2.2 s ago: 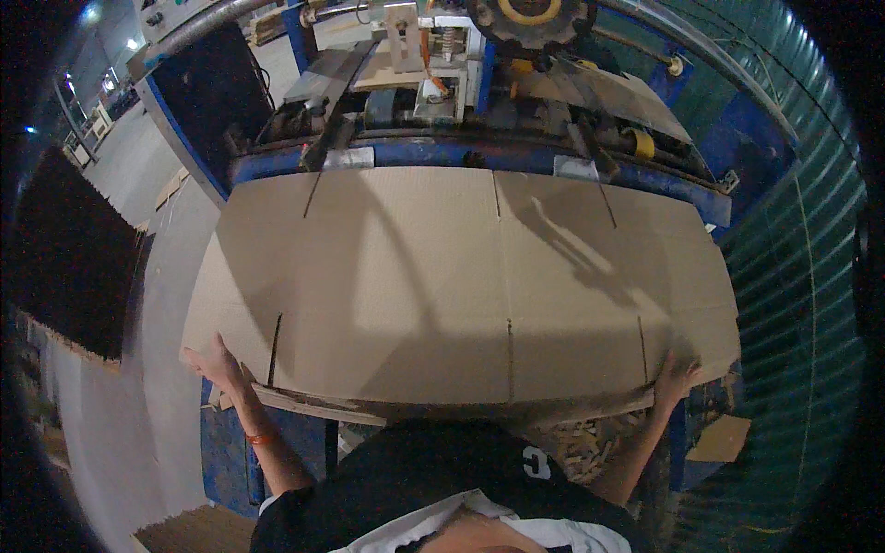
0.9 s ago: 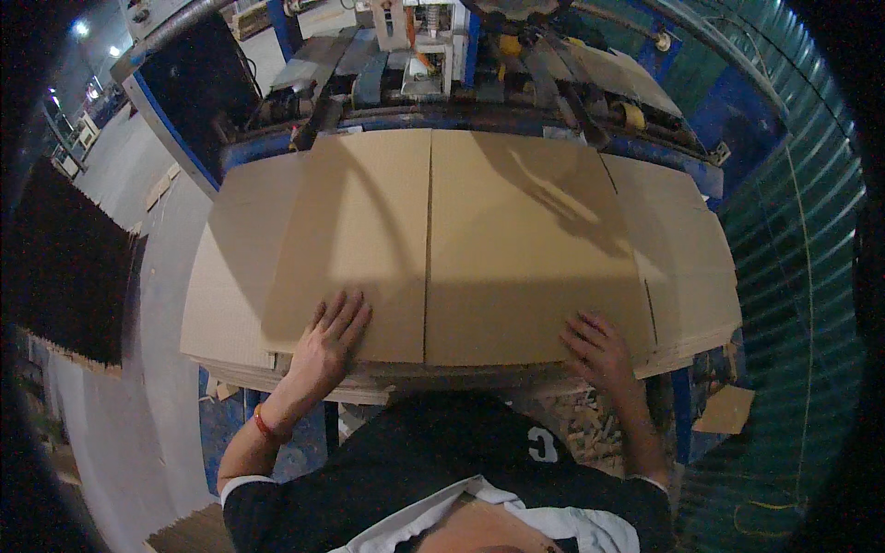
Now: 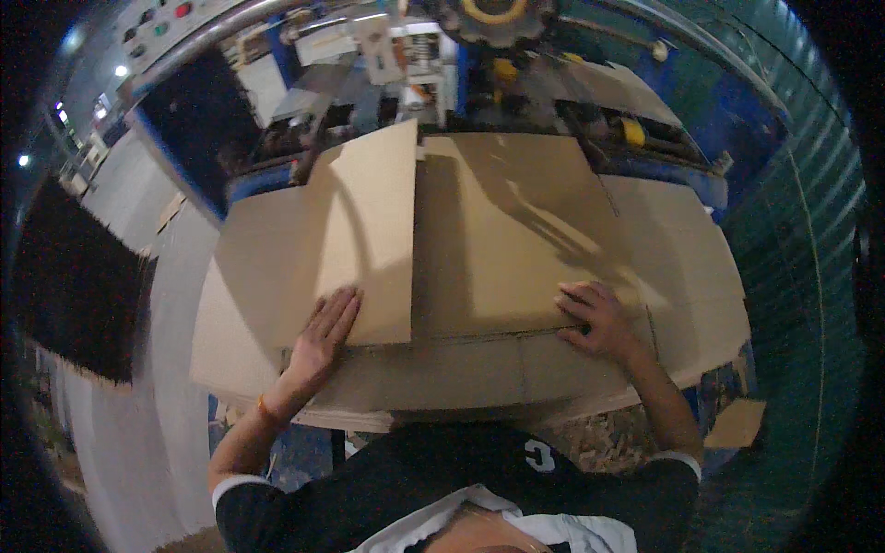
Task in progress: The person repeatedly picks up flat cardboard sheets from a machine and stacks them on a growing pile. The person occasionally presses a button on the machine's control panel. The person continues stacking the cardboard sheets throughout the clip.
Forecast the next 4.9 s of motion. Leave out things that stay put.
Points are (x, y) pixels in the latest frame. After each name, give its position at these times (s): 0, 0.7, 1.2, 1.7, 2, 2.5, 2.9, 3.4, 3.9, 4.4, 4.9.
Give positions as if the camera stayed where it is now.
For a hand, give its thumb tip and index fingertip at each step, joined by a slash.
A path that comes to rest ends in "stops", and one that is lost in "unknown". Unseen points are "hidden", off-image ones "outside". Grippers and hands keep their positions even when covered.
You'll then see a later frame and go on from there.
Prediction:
flat brown cardboard sheet: (454, 235) (486, 253) (477, 255) (487, 258) (494, 258) (485, 248) (462, 248) (464, 200) (481, 108) hidden hidden
flat brown cardboard sheet: (463, 371) (463, 371) (463, 371) (463, 371) (463, 371) (463, 371) (463, 371) (463, 371) (463, 371) (410, 289) (429, 311)
left hand: (340, 335)/(355, 299) (359, 364)/(352, 338) (370, 271)/(366, 249) (385, 242)/(393, 245) (401, 250)/(394, 246) (411, 326)/(394, 283) (335, 338)/(356, 305) (340, 269)/(355, 232) (266, 271)/(236, 255) (175, 346)/(153, 356) (195, 360)/(189, 349)
right hand: (563, 333)/(562, 303) (597, 244)/(599, 234) (594, 252)/(601, 242) (592, 203)/(583, 213) (598, 201)/(581, 213) (598, 222)/(612, 209) (583, 362)/(585, 298) (569, 287)/(574, 241) (630, 288)/(645, 260) (707, 330)/(713, 320) (731, 348)/(748, 331)

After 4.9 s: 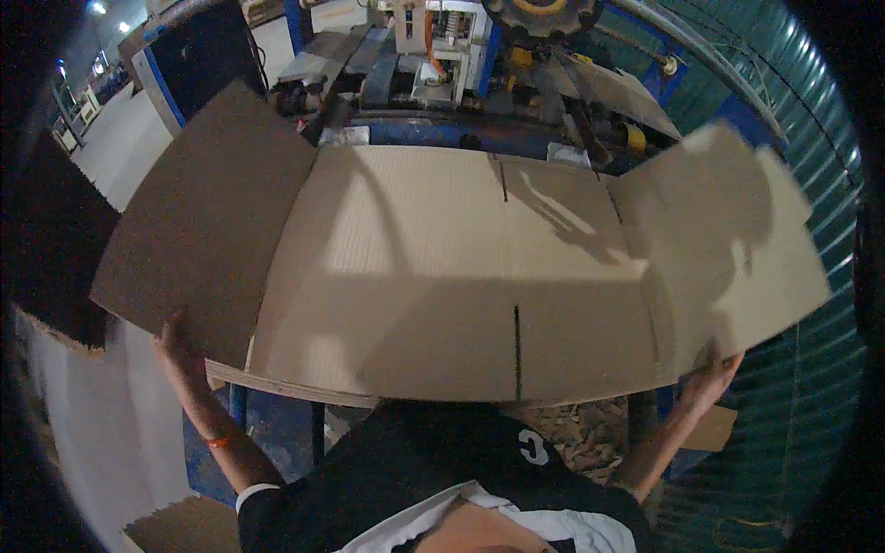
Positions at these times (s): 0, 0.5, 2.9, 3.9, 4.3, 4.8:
flat brown cardboard sheet: (456, 274) (454, 265) (457, 277) (484, 244) (481, 235) (498, 237)
left hand: (177, 321)/(171, 309) (335, 353)/(360, 324) (316, 356)/(334, 328) (380, 337)/(376, 314) (382, 215)/(380, 225) (407, 211)/(401, 219)
right hand: (715, 348)/(731, 334) (570, 387)/(564, 364) (567, 395)/(562, 382) (597, 236)/(605, 230) (592, 196)/(590, 203) (593, 195)/(579, 203)

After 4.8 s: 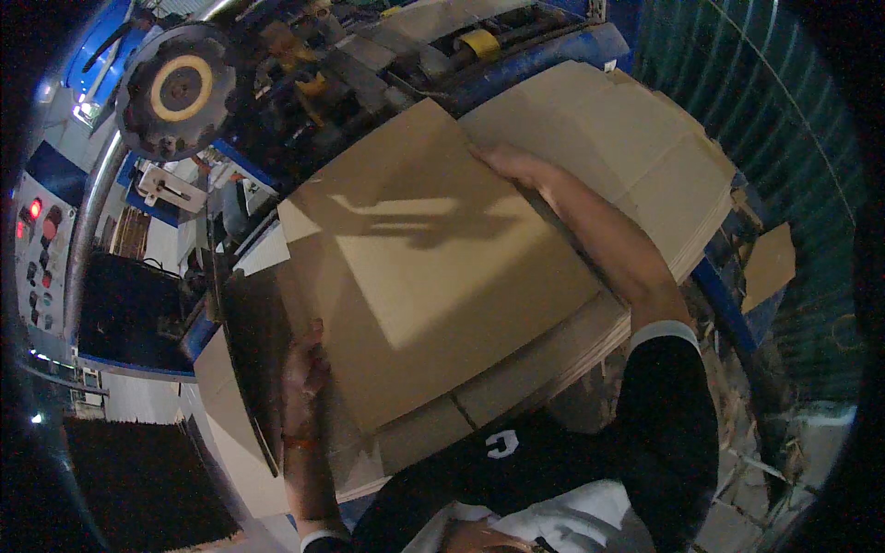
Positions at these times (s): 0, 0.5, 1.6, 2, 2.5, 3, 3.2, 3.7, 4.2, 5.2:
flat brown cardboard sheet: (401, 276) (405, 287) (404, 290) (412, 291) (376, 300) (354, 318) (351, 313) (317, 220) (204, 201) hidden
flat brown cardboard sheet: hidden hidden hidden hidden hidden (437, 425) (437, 425) (437, 425) (368, 340) (352, 383)
left hand: (311, 323)/(319, 323) (316, 331)/(329, 329) (330, 326)/(327, 318) (329, 323)/(331, 323) (356, 425)/(326, 403) (344, 434)/(339, 405) (339, 432)/(335, 403) (272, 313)/(252, 285) (259, 477)/(250, 493) (278, 495)/(271, 488)
right hand: (466, 150)/(465, 164) (467, 152)/(461, 166) (508, 186)/(536, 191) (517, 197)/(539, 203) (548, 237)/(547, 197) (564, 322)/(537, 270) (563, 318)/(534, 270) (464, 194)/(454, 164) (645, 226)/(673, 203) (614, 362)/(612, 349)

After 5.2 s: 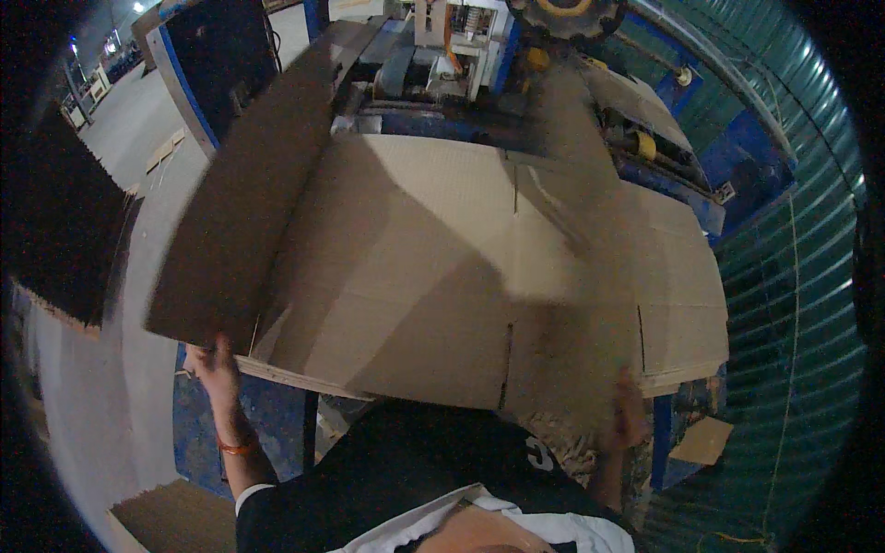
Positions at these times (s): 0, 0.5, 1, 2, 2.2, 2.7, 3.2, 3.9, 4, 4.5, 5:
flat brown cardboard sheet: (442, 274) (460, 241) (466, 134) hidden hidden hidden hidden hidden hidden hidden hidden
flat brown cardboard sheet: hidden hidden (459, 271) (453, 251) (457, 271) (459, 252) (463, 161) (390, 50) (390, 50) hidden hidden
flat brown cardboard sheet: hidden hidden hidden hidden hidden hidden (434, 271) (434, 271) (421, 253) (418, 248) (452, 262)
left hand: (222, 325)/(219, 313) (329, 323)/(356, 292) (360, 154)/(356, 115) (145, 290)/(144, 281) (193, 311)/(186, 298) (336, 336)/(360, 306) (370, 190)/(381, 158) (211, 271)/(178, 280) (204, 296)/(174, 311) (132, 261)/(118, 257) (293, 336)/(295, 300)
right hand: (618, 397)/(628, 384) (570, 365)/(565, 337) (564, 228)/(568, 204) (715, 337)/(728, 329) (669, 392)/(691, 375) (566, 382)/(564, 356) (560, 247)/(563, 222) (647, 308)/(670, 298) (665, 341)/(689, 343) (707, 332)/(717, 333) (581, 400)/(590, 382)

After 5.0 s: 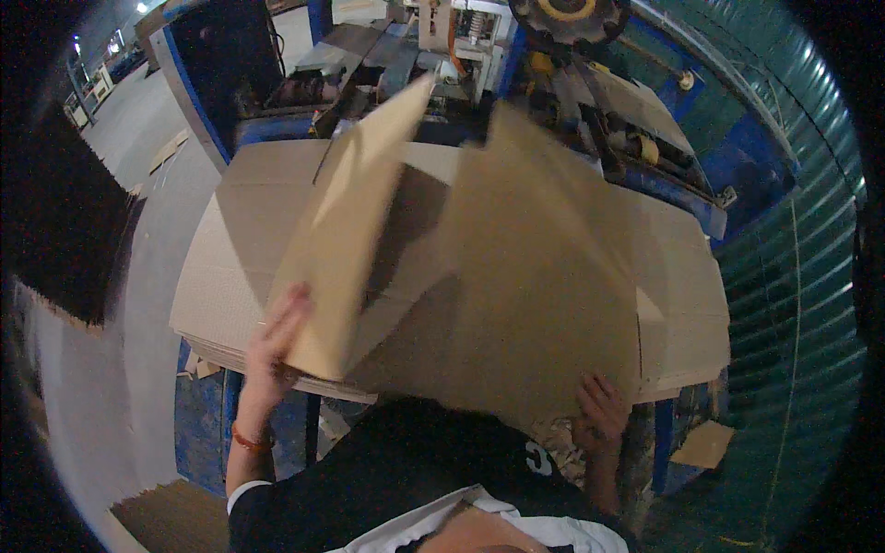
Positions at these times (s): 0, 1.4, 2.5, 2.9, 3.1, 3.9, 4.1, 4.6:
flat brown cardboard sheet: (456, 270) (400, 45) hidden hidden hidden hidden hidden hidden
flat brown cardboard sheet: hidden (469, 255) (475, 276) (474, 255) (484, 222) (418, 41) (418, 41) hidden
flat brown cardboard sheet: hidden hidden hidden hidden (459, 357) (459, 357) (466, 264) (452, 247)
left hand: (296, 340)/(298, 304) (200, 307)/(176, 323) (273, 337)/(268, 305) (334, 337)/(354, 305) (338, 297)/(360, 267) (195, 294)/(174, 309) (197, 297)/(174, 315) (118, 270)/(115, 257)
right hand: (583, 405)/(592, 387) (663, 354)/(687, 361) (578, 404)/(577, 395) (552, 380)/(553, 355) (561, 337)/(570, 301) (663, 345)/(687, 344) (664, 354)/(686, 355) (704, 336)/(720, 336)

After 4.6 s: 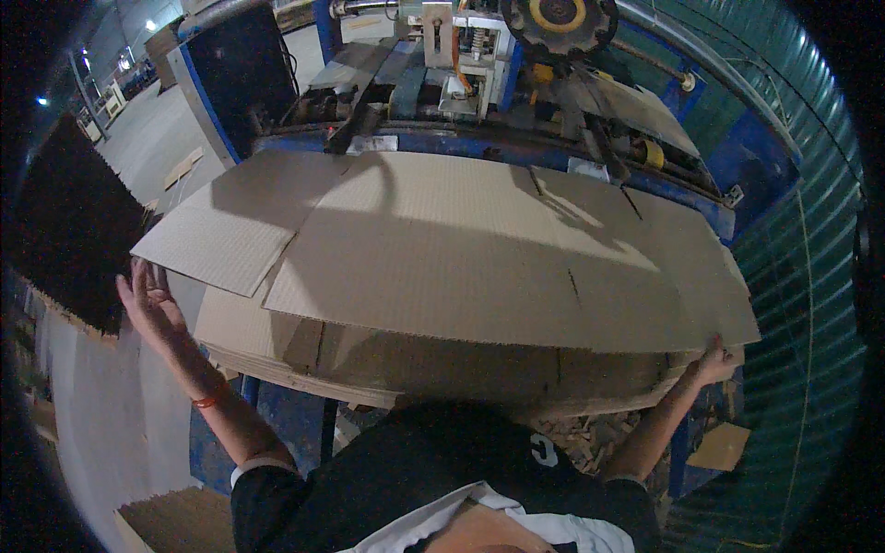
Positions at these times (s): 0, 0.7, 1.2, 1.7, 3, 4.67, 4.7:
flat brown cardboard sheet: (463, 249) (481, 274) (485, 248) (487, 248) (508, 157) hidden hidden
flat brown cardboard sheet: hidden hidden hidden (470, 382) (470, 382) (482, 259) (485, 259)
left hand: (140, 274)/(136, 262) (353, 357)/(378, 330) (351, 343)/(372, 300) (335, 268)/(318, 225) (371, 195)/(366, 147) (181, 312)/(185, 296) (194, 310)/(198, 296)
right hand: (716, 334)/(732, 333) (587, 400)/(585, 383) (609, 321)/(609, 309) (629, 236)/(626, 245) (576, 235)/(584, 209) (723, 327)/(736, 325) (728, 323)/(743, 320)

